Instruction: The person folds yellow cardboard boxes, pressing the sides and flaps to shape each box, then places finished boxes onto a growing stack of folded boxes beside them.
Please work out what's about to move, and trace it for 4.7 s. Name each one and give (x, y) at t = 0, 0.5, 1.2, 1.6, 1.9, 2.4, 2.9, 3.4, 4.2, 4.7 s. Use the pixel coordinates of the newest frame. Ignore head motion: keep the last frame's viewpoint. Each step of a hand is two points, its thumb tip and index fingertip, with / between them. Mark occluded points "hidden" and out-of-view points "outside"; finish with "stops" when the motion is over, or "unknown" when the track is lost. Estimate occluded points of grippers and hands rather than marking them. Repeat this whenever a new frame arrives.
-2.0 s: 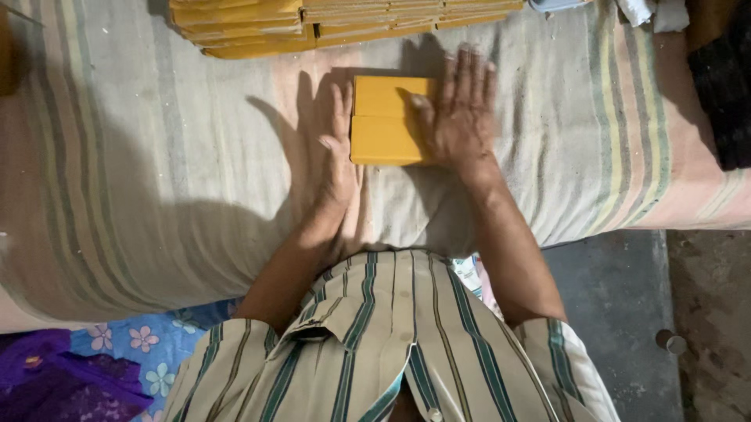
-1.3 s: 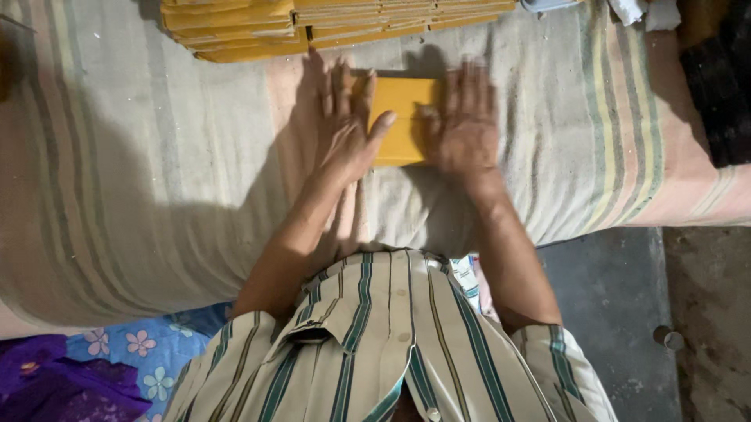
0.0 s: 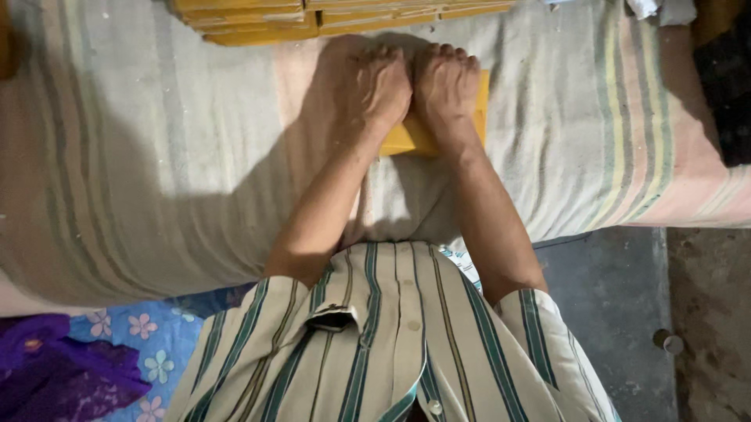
yellow cardboard box: (422, 113) (458, 126) (471, 119) (477, 125) (468, 130) (463, 130) (464, 129) (464, 127) (453, 128) (456, 130)
left hand: (401, 58)/(401, 56) (447, 65)/(439, 77) (442, 84)/(433, 75) (444, 194)/(449, 116) (428, 180)/(436, 110) (431, 169)/(447, 114) (432, 172)/(444, 112) (422, 136)/(411, 98) (550, 121)/(544, 122) (436, 86)/(424, 79)
right hand: (424, 62)/(431, 57) (469, 76)/(468, 77) (507, 70)/(524, 63) (447, 163)/(468, 101) (462, 179)/(492, 100) (443, 160)/(465, 100) (449, 166)/(479, 105) (497, 151)/(518, 103) (525, 153)/(550, 135) (512, 153)/(536, 113)

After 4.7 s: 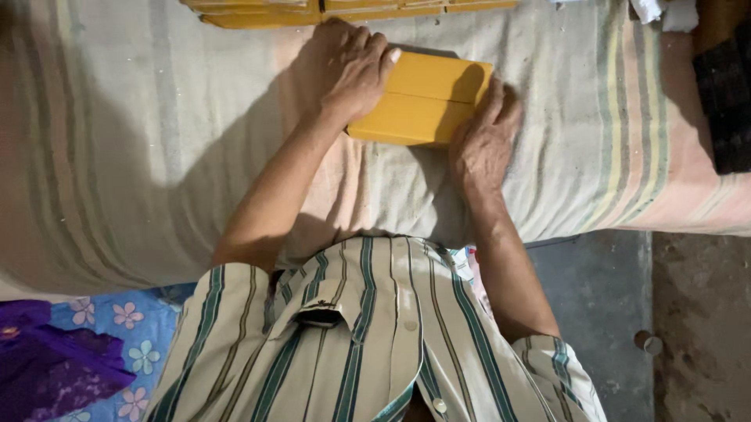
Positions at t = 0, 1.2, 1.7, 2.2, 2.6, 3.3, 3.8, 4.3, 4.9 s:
yellow cardboard box: (419, 98) (413, 88) (418, 86) (406, 85) (407, 82) (406, 82) (401, 78) (399, 79) (388, 46)
left hand: (399, 53)/(388, 47) (365, 7)/(363, 17) (406, 110)/(397, 52) (367, 146)/(364, 64) (380, 142)/(387, 60) (366, 139)/(350, 62) (366, 50)/(322, 9) (359, 80)/(327, 40) (335, 72)/(335, 24)
right hand: (473, 122)/(496, 79) (376, 39)/(383, 35) (406, 114)/(437, 50) (411, 142)/(450, 54) (382, 128)/(409, 52) (418, 129)/(455, 62) (428, 52)/(471, 14) (438, 82)/(472, 45) (461, 71)/(460, 22)

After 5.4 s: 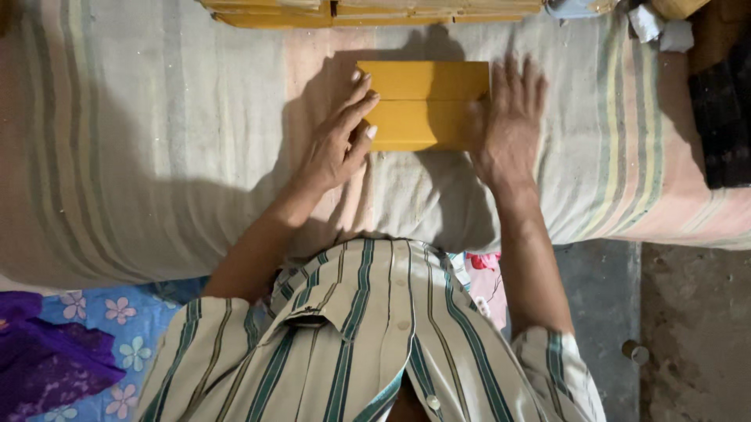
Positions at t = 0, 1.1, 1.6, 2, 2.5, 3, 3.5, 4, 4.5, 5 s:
yellow cardboard box: (422, 105) (423, 104) (417, 121) (415, 120) (417, 120) (414, 115) (409, 114) (417, 120) (415, 120) (425, 115)
left hand: (373, 130)/(374, 94) (424, 76)/(425, 61) (385, 73)/(375, 76) (432, 90)/(436, 79) (413, 84)/(399, 78) (380, 81)/(371, 70) (355, 80)/(351, 71) (366, 84)/(361, 78) (368, 83)/(365, 78) (405, 125)/(387, 67)
right hand: (476, 105)/(493, 71) (467, 75)/(469, 64) (459, 90)/(460, 78) (457, 84)/(464, 79) (459, 79)/(465, 76) (462, 82)/(467, 70) (379, 75)/(389, 70) (405, 77)/(413, 68) (449, 73)/(463, 71) (365, 142)/(383, 84)

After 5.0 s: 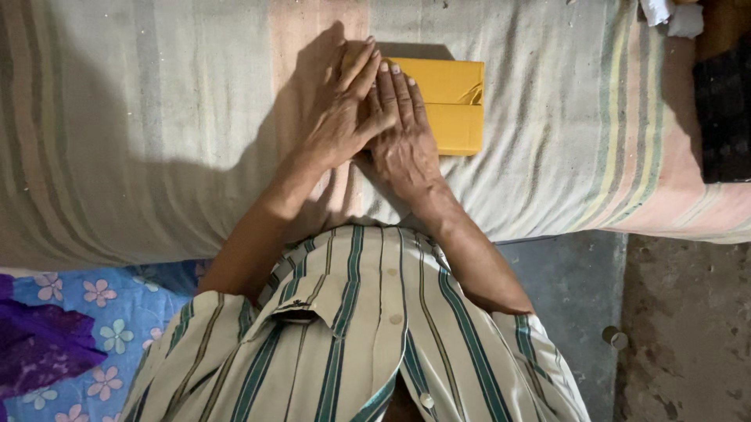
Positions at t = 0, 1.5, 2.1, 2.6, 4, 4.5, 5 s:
yellow cardboard box: (417, 105) (404, 108) (402, 113) (403, 109) (418, 116) (263, 11) hidden
left hand: (395, 116)/(378, 52) (364, 71)/(364, 37) (367, 106)/(355, 61) (431, 90)/(422, 51) (380, 97)/(357, 66) (164, 13)/outside unknown
right hand: (353, 133)/(372, 71) (434, 116)/(468, 74) (434, 119)/(469, 74) (451, 96)/(478, 54) (465, 108)/(487, 77) (472, 130)/(488, 95) (426, 144)/(447, 104)

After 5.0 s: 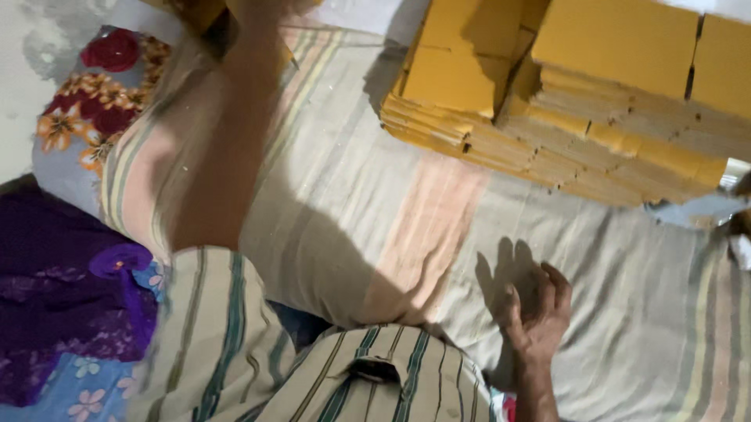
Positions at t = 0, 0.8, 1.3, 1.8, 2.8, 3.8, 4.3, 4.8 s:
yellow cardboard box: (466, 52) (459, 78) (436, 60) (317, 110) (537, 238) (526, 229) (536, 234) (536, 233)
right hand: (508, 291)/(535, 266) (498, 290)/(520, 271) (503, 284)/(520, 271) (509, 285)/(522, 272) (593, 289)/(606, 281) (589, 258)/(583, 236) (576, 305)/(623, 251) (550, 289)/(620, 261)

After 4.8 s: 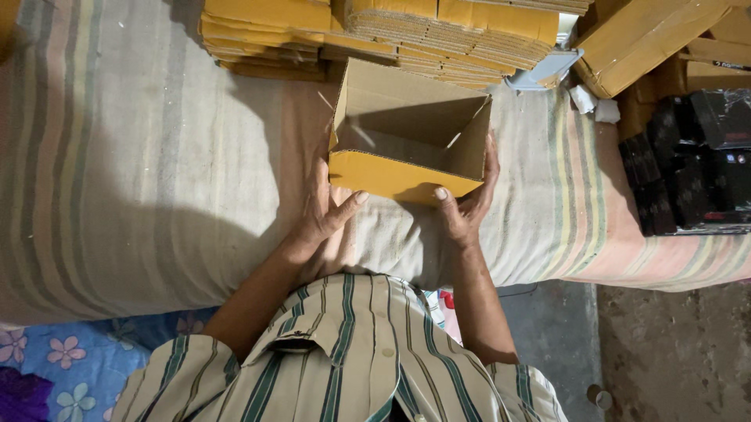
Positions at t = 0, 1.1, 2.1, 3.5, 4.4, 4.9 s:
yellow cardboard box: (410, 135) (410, 140) (407, 141) (402, 143) (404, 148) (403, 149)
left hand: (365, 193)/(331, 129) (366, 180)/(332, 112) (357, 141)/(353, 119) (372, 154)/(355, 89) (347, 150)/(354, 97) (412, 126)/(396, 84)
right hand: (438, 189)/(491, 137) (438, 188)/(443, 164) (453, 169)/(453, 170) (418, 149)/(465, 111) (408, 137)/(443, 101) (431, 144)/(461, 111)

